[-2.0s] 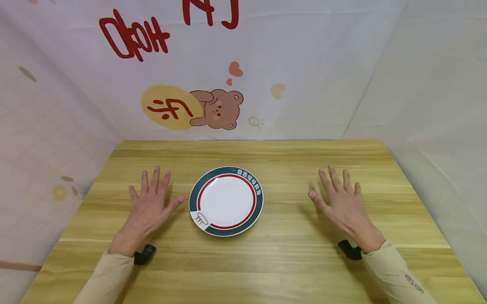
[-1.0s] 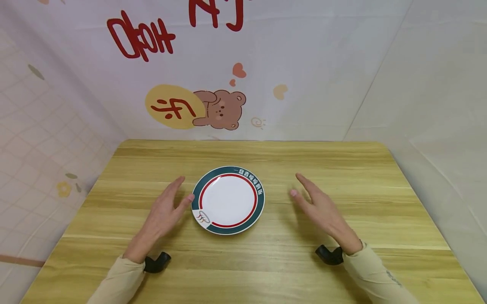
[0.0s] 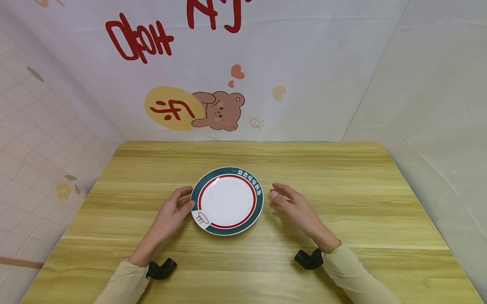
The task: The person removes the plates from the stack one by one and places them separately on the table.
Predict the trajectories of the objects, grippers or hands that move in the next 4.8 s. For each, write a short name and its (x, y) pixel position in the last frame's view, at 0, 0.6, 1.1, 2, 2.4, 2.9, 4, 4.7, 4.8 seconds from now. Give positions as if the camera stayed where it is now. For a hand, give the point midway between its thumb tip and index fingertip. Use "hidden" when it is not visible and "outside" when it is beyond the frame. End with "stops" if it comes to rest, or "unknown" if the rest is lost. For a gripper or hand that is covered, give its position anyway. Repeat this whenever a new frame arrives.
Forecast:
teal-rimmed plate with red ring: (227, 201) (227, 201) (227, 201) (229, 201) (231, 199) (236, 195) (261, 193) (284, 195) (289, 194)
right hand: (272, 190) (264, 192) (262, 194) (260, 196) (263, 195) (269, 191) (297, 189) (319, 189) (323, 188)

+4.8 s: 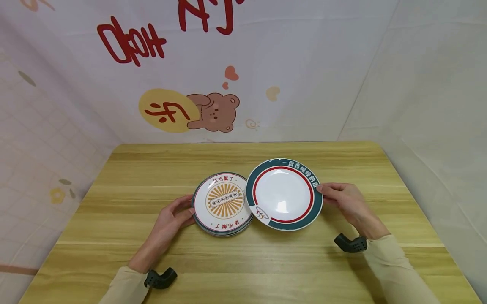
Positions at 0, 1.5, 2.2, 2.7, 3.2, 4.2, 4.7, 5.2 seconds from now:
teal-rimmed plate with red ring: (285, 194) (325, 180) (330, 176) stops
right hand: (318, 188) (359, 175) (361, 172) (362, 169) (365, 170) (364, 168) (372, 170) unknown

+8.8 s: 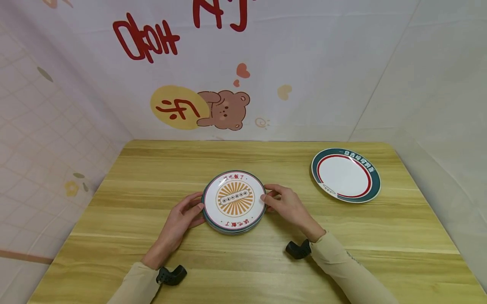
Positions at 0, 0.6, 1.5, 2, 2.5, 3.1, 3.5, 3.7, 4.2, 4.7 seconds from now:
white plate with orange sunburst: (235, 200) (236, 200) (239, 201) (240, 201) (242, 201) (247, 197) (252, 195) (255, 193) (264, 186) (271, 178)
right hand: (263, 193) (263, 195) (267, 197) (269, 196) (271, 194) (277, 191) (283, 188) (286, 186) (297, 181) (303, 174)

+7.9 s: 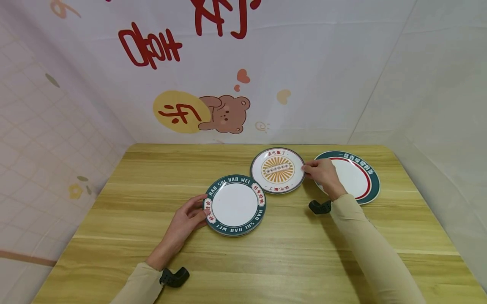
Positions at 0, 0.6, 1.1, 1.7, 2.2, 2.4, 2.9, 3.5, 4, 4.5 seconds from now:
right hand: (304, 167) (304, 168) (304, 168) (304, 168) (289, 181) (281, 188) (268, 199) (268, 203) stops

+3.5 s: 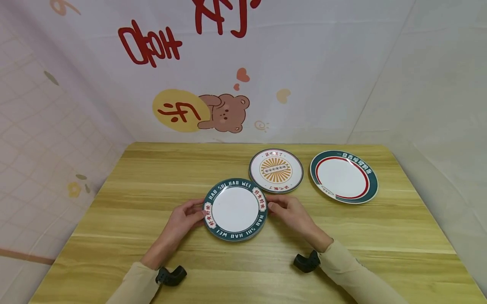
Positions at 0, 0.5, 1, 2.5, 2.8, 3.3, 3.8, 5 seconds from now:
teal-rimmed HAO SHI HAO WEI plate: (235, 209) (236, 209) (234, 210) (231, 209) (230, 209) (227, 206) (225, 204) (211, 183)
left hand: (206, 207) (205, 207) (204, 207) (201, 208) (200, 208) (197, 208) (194, 206) (182, 189)

